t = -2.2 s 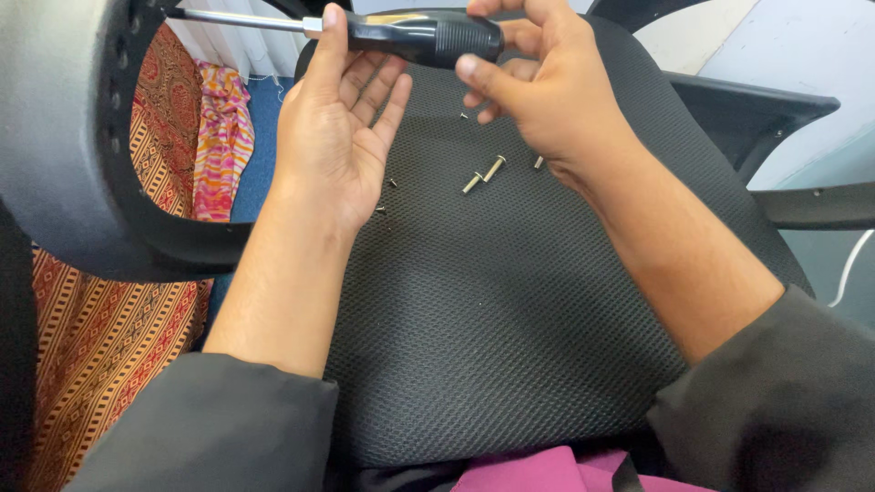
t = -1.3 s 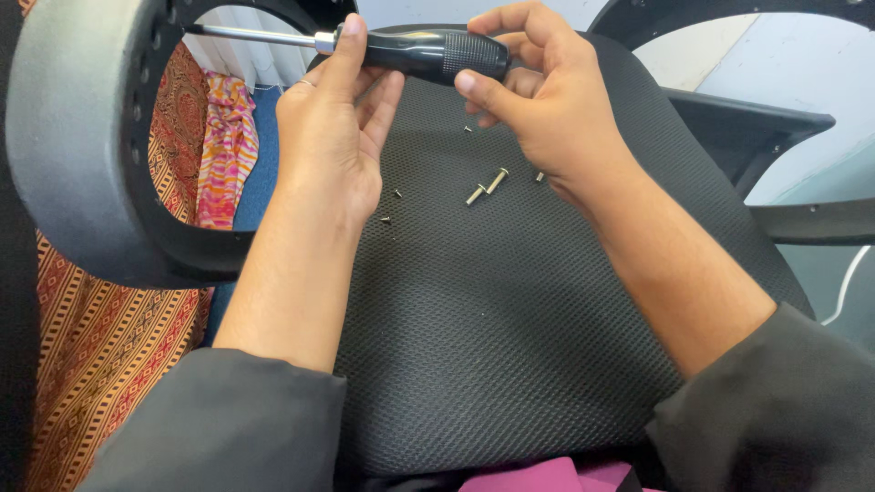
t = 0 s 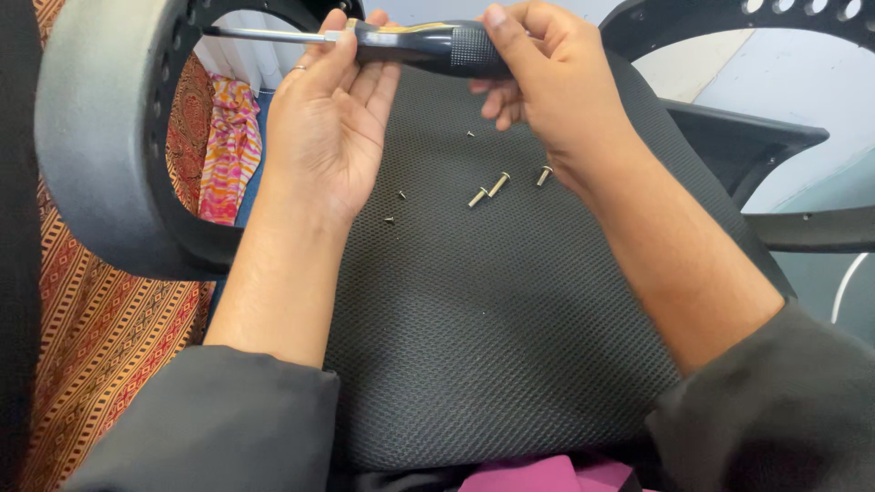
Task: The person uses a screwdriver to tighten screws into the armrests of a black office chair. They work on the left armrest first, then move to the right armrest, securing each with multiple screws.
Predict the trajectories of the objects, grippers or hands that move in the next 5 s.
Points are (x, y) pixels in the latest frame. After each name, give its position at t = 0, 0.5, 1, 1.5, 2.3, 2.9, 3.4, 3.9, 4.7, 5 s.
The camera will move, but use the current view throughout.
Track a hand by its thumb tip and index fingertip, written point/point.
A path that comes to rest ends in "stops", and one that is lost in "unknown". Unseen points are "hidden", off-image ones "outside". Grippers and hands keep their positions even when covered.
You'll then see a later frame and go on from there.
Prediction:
black-handled screwdriver: (372, 41) (374, 46) (368, 22) (366, 40) (366, 35) (370, 37) (369, 35) (364, 30) (374, 45) (366, 47)
left hand: (337, 35)/(345, 11) (369, 33)/(383, 39) (351, 5)/(387, 26) (320, 19)/(382, 27) (327, 15)/(380, 30) (345, 29)/(361, 15) (339, 24)/(362, 15) (333, 5)/(349, 23) (358, 36)/(365, 41) (347, 38)/(358, 42)
right hand: (493, 12)/(476, 41) (496, 23)/(501, 28) (475, 36)/outside (469, 38)/(465, 14) (462, 36)/(470, 20) (467, 42)/(480, 32) outside/(498, 27) (457, 64)/outside (462, 46)/(473, 14) (470, 44)/(470, 46)

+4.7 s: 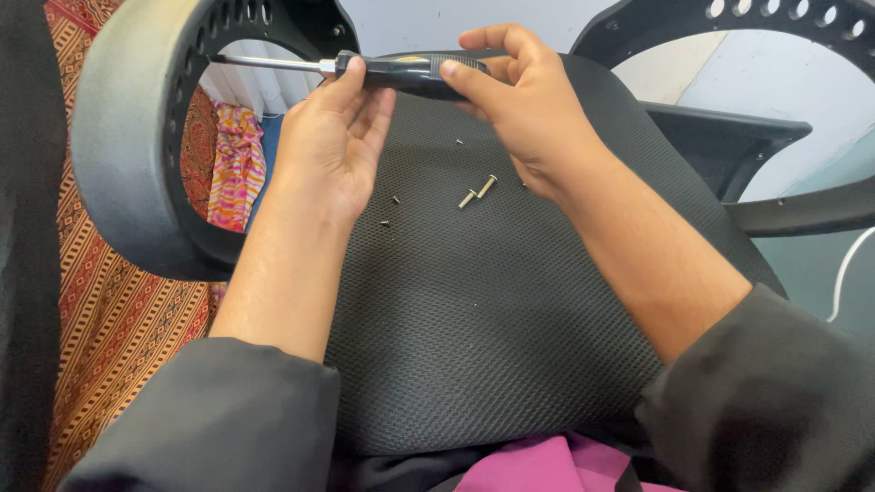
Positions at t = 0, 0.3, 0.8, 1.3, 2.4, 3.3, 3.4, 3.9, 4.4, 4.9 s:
black-handled screwdriver: (366, 70) (360, 73) (359, 76) (360, 85) (363, 56) (370, 85) (374, 89) (460, 149) (456, 179) (453, 182)
left hand: (352, 63)/(359, 66) (342, 65)/(353, 68) (340, 70)/(341, 62) (342, 68)/(359, 80) (344, 52)/(368, 62) (351, 88)/(352, 71) (354, 92)/(358, 73) (220, 61)/(224, 68) (207, 55)/(211, 64) (209, 63)/(218, 63)
right hand: (447, 67)/(456, 38) (454, 66)/(455, 67) (451, 69)/(453, 55) (434, 107)/(443, 63) (454, 60)/(455, 38) (453, 81)/(451, 99) (458, 82)/(455, 99) (518, 142)/(519, 153) (505, 184)/(520, 178) (499, 192)/(513, 183)

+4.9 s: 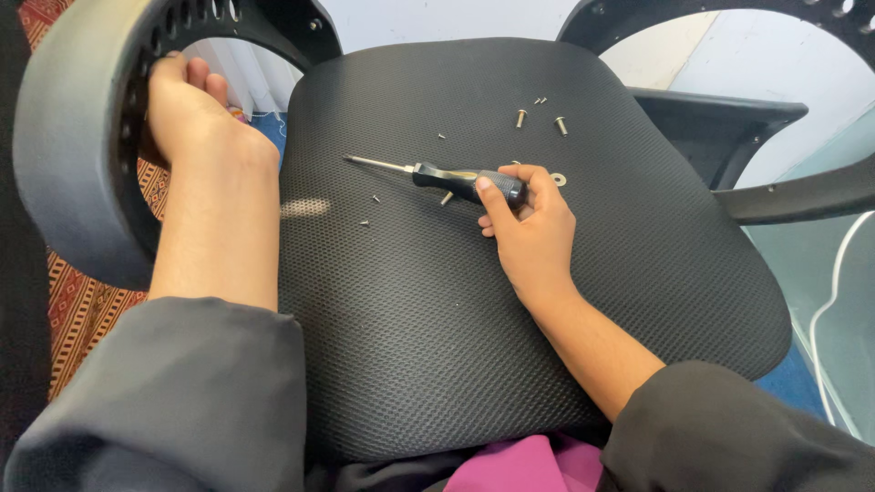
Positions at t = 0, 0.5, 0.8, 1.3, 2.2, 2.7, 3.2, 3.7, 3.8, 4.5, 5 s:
black-handled screwdriver: (435, 175) (437, 175) (457, 166) (473, 160) (359, 57) (359, 70) (354, 73) (354, 66) (353, 67) (360, 63) (368, 80)
left hand: (173, 60)/(183, 59) (230, 97)/(244, 93) (349, 147)/(345, 157) (348, 153)/(346, 157) (338, 40)/(348, 73) outside/(142, 3) (189, 2)/(213, 55) (194, 2)/(216, 50) (194, 2)/(218, 54) outside/(236, 56) (219, 1)/(239, 57)
right hand: (482, 184)/(497, 174) (485, 182)/(499, 173) (518, 168)/(524, 169) (543, 163)/(539, 172) (430, 36)/(426, 53) (422, 47)/(419, 67) (416, 48)/(411, 71) (406, 48)/(404, 61) (400, 59)/(394, 61) (412, 74)/(400, 53) (414, 99)/(402, 71)

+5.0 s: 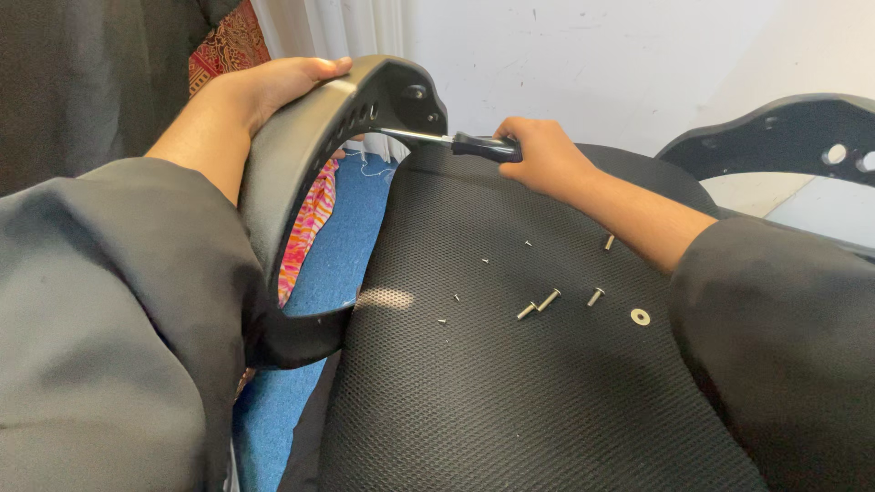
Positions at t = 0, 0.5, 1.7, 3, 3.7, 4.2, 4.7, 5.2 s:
black-handled screwdriver: (465, 144) (471, 130) (470, 133) (473, 126) (471, 133) (466, 124) (467, 137) (468, 125)
left hand: (354, 62)/(356, 109) (356, 50)/(359, 100) (355, 54)/(364, 102) (357, 47)/(363, 91) (352, 52)/(359, 97) (349, 46)/(364, 88) (353, 48)/(366, 89) (356, 51)/(357, 102)
right hand: (505, 169)/(499, 141) (507, 152)/(497, 122) (498, 161)/(487, 130) (494, 147)/(490, 130) (491, 161)/(503, 133) (506, 150)/(500, 120) (505, 161)/(499, 132) (504, 152)/(503, 118)

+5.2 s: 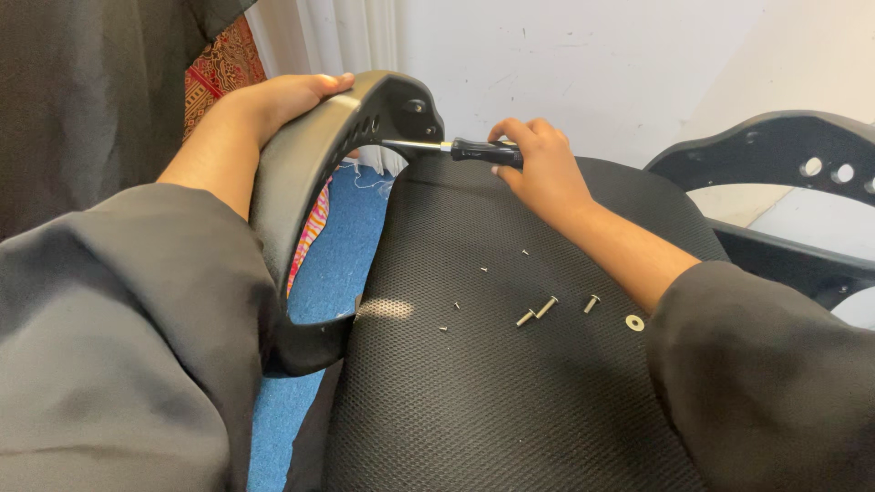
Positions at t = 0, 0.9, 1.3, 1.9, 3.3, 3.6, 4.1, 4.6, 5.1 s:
black-handled screwdriver: (462, 149) (476, 152) (493, 189) (485, 205) (481, 211) stops
left hand: (352, 80)/(354, 127) (351, 77)/(355, 125) (350, 76)/(356, 122) (352, 71)/(359, 120) (362, 70)/(364, 113) (362, 68)/(367, 108) (359, 70)/(365, 117) (357, 73)/(363, 115) (358, 70)/(367, 108)
right hand: (497, 173)/(496, 141) (519, 171)/(518, 148) (527, 200)/(529, 187) (512, 217)/(510, 201) (391, 135)/(394, 139) (387, 130)/(391, 139) (385, 136)/(387, 137) (387, 132)/(390, 141) (385, 134)/(388, 129)

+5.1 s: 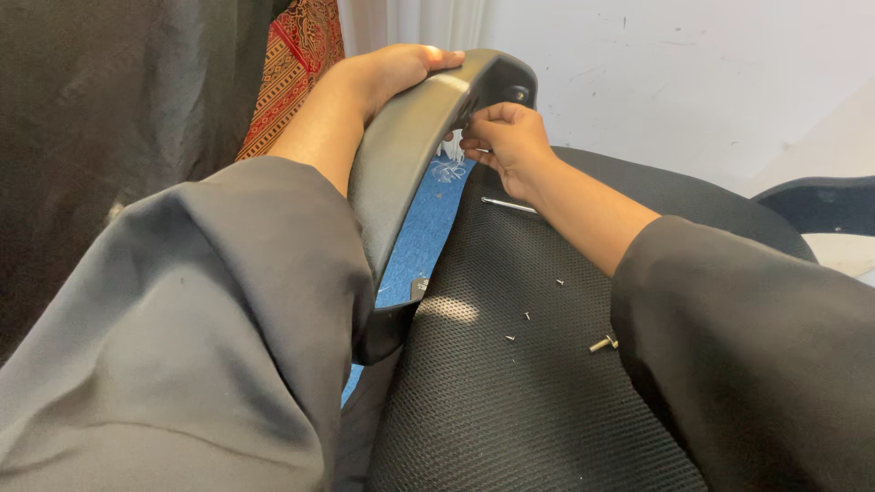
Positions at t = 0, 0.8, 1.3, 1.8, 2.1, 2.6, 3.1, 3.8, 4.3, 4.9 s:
black-handled screwdriver: (533, 210) (533, 210) (533, 210) (533, 210) (541, 222) (546, 226) (702, 230) (764, 418) (828, 460) (842, 461)
left hand: (460, 56)/(459, 97) (450, 57)/(446, 106) (446, 66)/(436, 107) (437, 71)/(431, 117) (441, 74)/(442, 121) (427, 68)/(404, 80) (655, 161)/(628, 176) (811, 469)/(785, 456) outside/(822, 457) outside/(858, 460)
right hand: (469, 125)/(473, 120) (601, 253)/(598, 250) (620, 299)/(616, 296) (639, 265)/(635, 260) (615, 253)/(630, 219) (605, 266)/(621, 233) (735, 310)/(704, 310) outside (871, 490)/(824, 481) (863, 460)/(834, 459)

